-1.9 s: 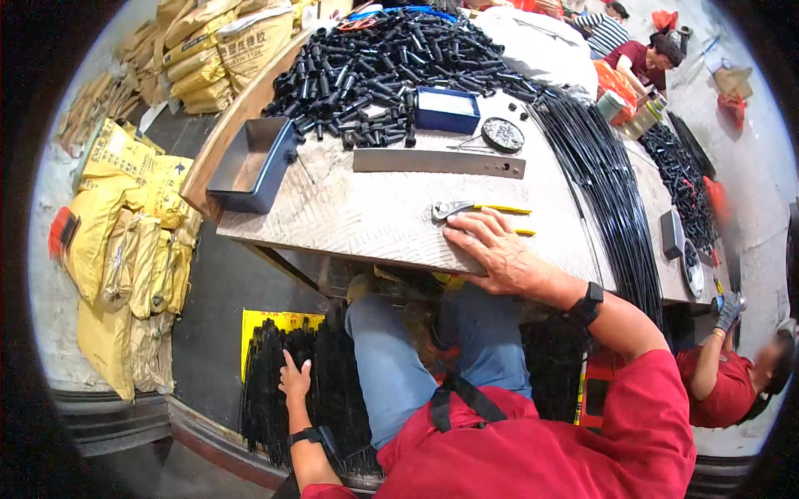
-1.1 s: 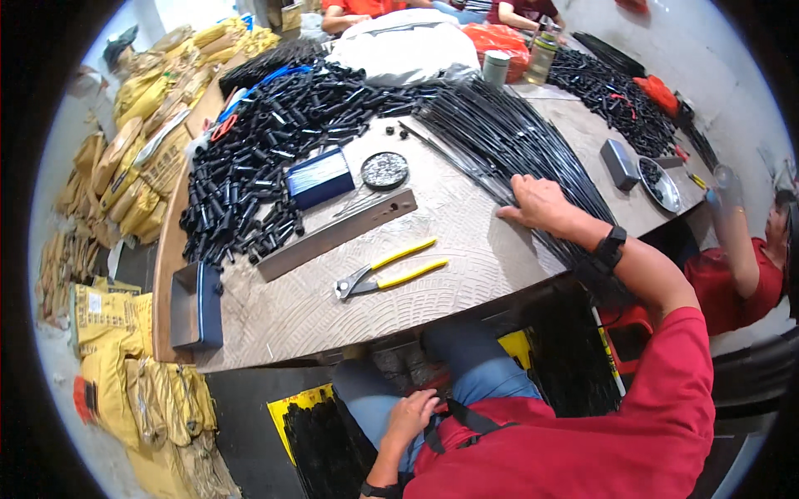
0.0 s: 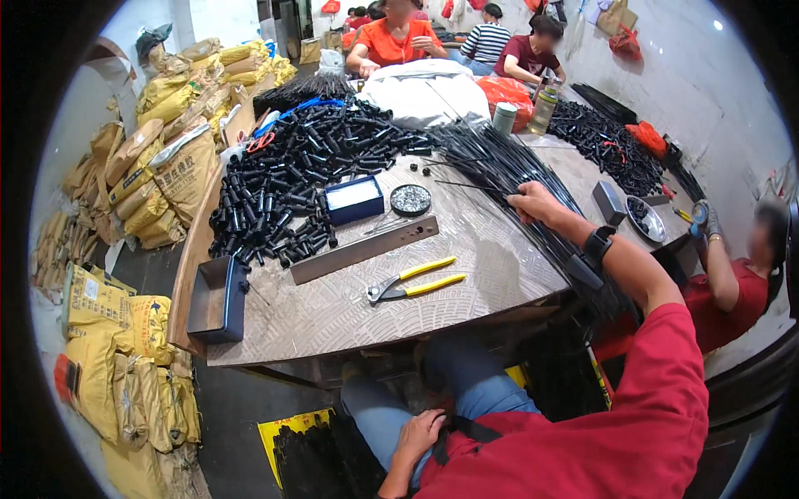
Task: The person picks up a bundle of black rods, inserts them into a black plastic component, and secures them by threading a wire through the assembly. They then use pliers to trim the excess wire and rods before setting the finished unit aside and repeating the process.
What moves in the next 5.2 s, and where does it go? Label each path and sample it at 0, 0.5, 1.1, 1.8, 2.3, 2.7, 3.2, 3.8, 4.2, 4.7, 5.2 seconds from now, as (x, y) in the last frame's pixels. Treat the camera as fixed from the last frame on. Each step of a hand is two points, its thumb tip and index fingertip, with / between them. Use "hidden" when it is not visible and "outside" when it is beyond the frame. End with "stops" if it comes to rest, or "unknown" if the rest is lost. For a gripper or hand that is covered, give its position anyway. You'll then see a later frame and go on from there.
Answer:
bundle of black rods: (524, 206) (535, 128) (469, 163) (334, 233) (316, 256) (336, 276) (329, 276) (339, 324) (349, 323) (366, 328) (364, 302)
left hand: (443, 418)/(441, 412) (441, 419)/(440, 413) (452, 360)/(454, 346) (335, 219)/(352, 220) (327, 253)/(325, 219) (285, 288)/(251, 262) (365, 340)/(366, 331) (343, 387)/(320, 311) (379, 352)/(332, 276) (381, 345)/(372, 307) (377, 340)/(375, 299)
right hand: (509, 200)/(518, 210) (510, 80)/(513, 90) (449, 151)/(453, 154) (384, 279)/(363, 298) (362, 284)/(346, 289) (373, 324)/(356, 337) (411, 356)/(389, 370) (383, 392)/(374, 399) (389, 389)/(395, 401) (425, 391)/(418, 378) (351, 187)/(350, 185)

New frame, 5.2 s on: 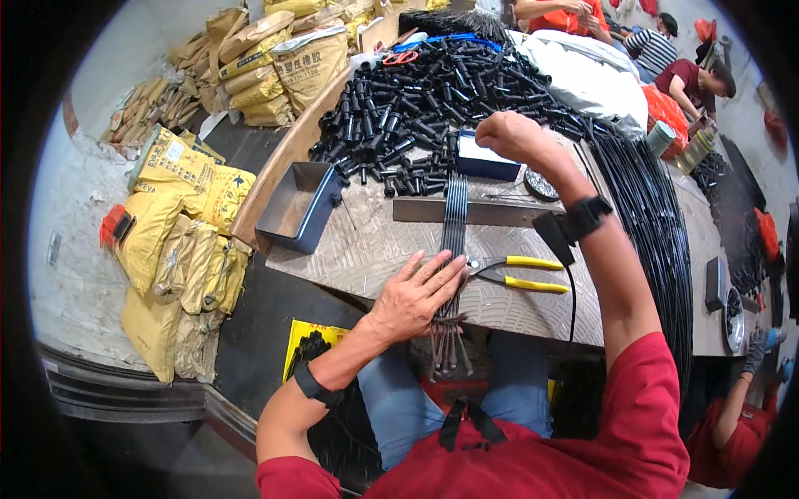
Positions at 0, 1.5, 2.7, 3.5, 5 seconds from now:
bundle of black rods: (451, 268) (425, 298) (423, 300) (420, 301) (426, 304)
left hand: (446, 311)/(463, 270) (430, 311)/(444, 274) (427, 304)/(446, 272) (432, 317)/(440, 269) (429, 303)/(444, 269)
right hand: (482, 142)/(482, 139) (486, 192)/(473, 186) (488, 191)/(480, 189) (481, 192)/(472, 187) (471, 184)/(468, 180)

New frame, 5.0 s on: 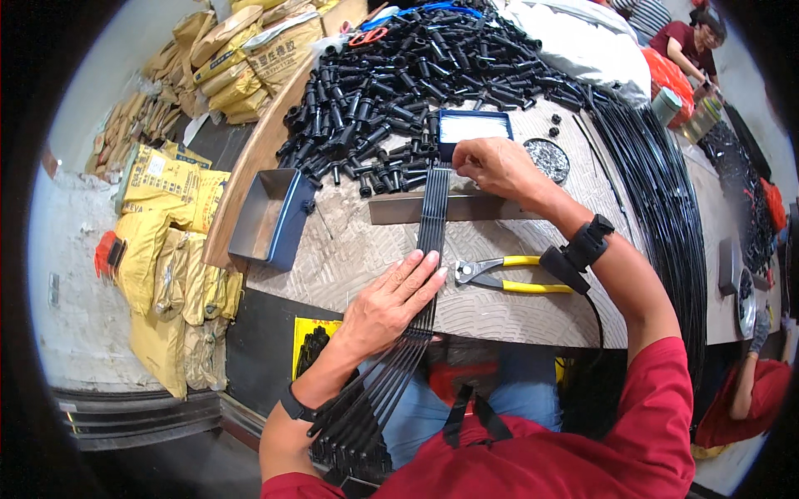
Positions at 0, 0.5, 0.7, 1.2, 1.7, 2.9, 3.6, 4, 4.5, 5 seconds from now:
bundle of black rods: (422, 312) (429, 306) (428, 307) (424, 321) (423, 330) (422, 336) (427, 329) (428, 332) (433, 309) (418, 302)
thin metal wire: (449, 168) (458, 143) (461, 133) (467, 111) (453, 191) (438, 185) (433, 185) (425, 193) (418, 171) (413, 189)
left hand: (425, 310)/(439, 272) (426, 305)/(442, 271) (436, 319)/(442, 270) (447, 358)/(441, 284) (445, 365)/(439, 296) (445, 366)/(437, 294) (447, 367)/(437, 294) (450, 366)/(442, 296) (444, 328)/(442, 276) (451, 359)/(433, 261)
right hand: (465, 170)/(462, 166) (474, 176)/(469, 156) (474, 174)/(477, 172) (484, 120)/(482, 120) (480, 188)/(466, 186) (455, 183)/(452, 182) (452, 183)/(445, 176) (476, 182)/(477, 179) (475, 123)/(476, 122) (572, 331)/(544, 294)

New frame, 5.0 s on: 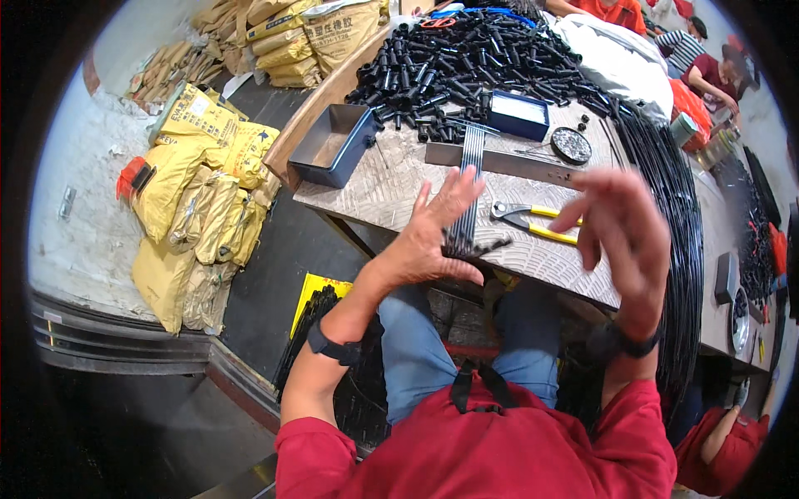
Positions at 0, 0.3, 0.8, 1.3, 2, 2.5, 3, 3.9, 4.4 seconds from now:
bundle of black rods: (464, 218) (472, 232) (474, 227) (465, 231) (471, 196) (546, 372) (444, 300) (471, 360) (462, 353)
thin metal wire: (478, 126) (495, 144) (491, 141) (476, 141) (482, 133) (438, 202) (417, 234) (465, 333) (451, 271)
thin metal wire: hidden (512, 232) (516, 221) (504, 233) hidden hidden (424, 243) (476, 336) (457, 279)
left hand: (482, 279)/(483, 184) (500, 242)/(515, 207) (504, 232)/(518, 209) (495, 266)/(504, 218) (463, 292)/(486, 222) (472, 327)/(461, 304) (442, 339)/(445, 319) (454, 360)/(490, 343) (464, 287)/(477, 285)
right hand: (596, 213)/(578, 173) (550, 239)/(543, 230) (551, 238)/(539, 217) (538, 237)/(517, 216) (477, 280)/(468, 265) (697, 477)/(696, 469) (469, 380)/(462, 372) (493, 327)/(465, 299) (450, 99)/(445, 102)

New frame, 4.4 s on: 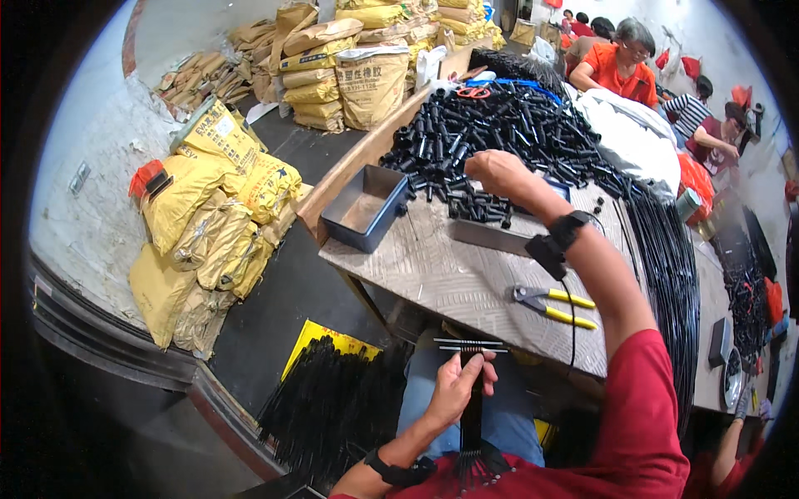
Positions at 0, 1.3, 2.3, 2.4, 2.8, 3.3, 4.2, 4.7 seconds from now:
bundle of black rods: (472, 418) (481, 440) (499, 461) (499, 460) (502, 458) (503, 456) (501, 456) (494, 455)
thin metal wire: (468, 342) (482, 346) (518, 388) (519, 389) (517, 389) (520, 387) (523, 385) (515, 372)
thin metal wire: (473, 349) (496, 354) (525, 395) (526, 395) (527, 394) (528, 393) (528, 392) (523, 378)
short black plastic hub: hidden (501, 319) (505, 365) (507, 365) (505, 364) (505, 365) (505, 369) (499, 371)
long black plastic sleeve: hidden (532, 328) (535, 358) (535, 357) (530, 355) (524, 353) (519, 349) (516, 346)
left hand: (479, 358)/(491, 356) (476, 356)/(492, 356) (507, 408)/(497, 382) (508, 408)/(498, 382) (509, 406)/(495, 377) (509, 405)/(494, 377) (512, 402)/(496, 379) (508, 389)/(496, 376)
right hand: (480, 175)/(475, 176) (506, 324)/(501, 302) (511, 354)/(501, 348) (509, 354)/(501, 347) (503, 350)/(504, 348) (498, 350)/(508, 353) (485, 351)/(518, 354) (478, 354)/(515, 354)

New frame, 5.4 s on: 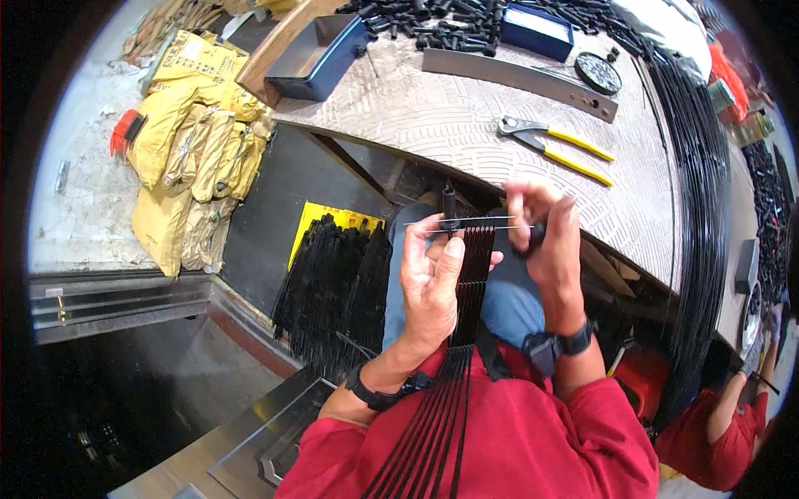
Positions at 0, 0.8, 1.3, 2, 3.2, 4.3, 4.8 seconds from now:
bundle of black rods: (462, 339) (464, 348) (467, 352) (453, 358) (454, 359) (448, 357) (458, 354)
thin metal wire: (477, 218) (471, 227) (468, 234) (485, 232) (489, 233) (437, 230) (440, 223)
thin metal wire: (484, 228) (483, 234) (479, 238) (492, 237) (494, 237) (441, 236) (448, 229)
short black plastic hub: (449, 208) (447, 222) (432, 228) (460, 225) (454, 239) (439, 234) (410, 236)
long black plastic sleeve: (534, 235) (501, 259) (493, 266) (595, 195) (451, 193) (436, 193) (400, 196)
left hand: (455, 241)/(445, 217) (446, 254)/(438, 228) (428, 251)/(431, 227) (451, 249)/(463, 219) (448, 250)/(449, 218) (437, 245)/(442, 218) (397, 247)/(413, 220)
right hand: (551, 190)/(509, 188) (457, 265)/(454, 251) (447, 273)/(447, 253) (665, 169)/(591, 149) (448, 195)/(433, 175) (448, 241)/(470, 141) (423, 261)/(431, 243)

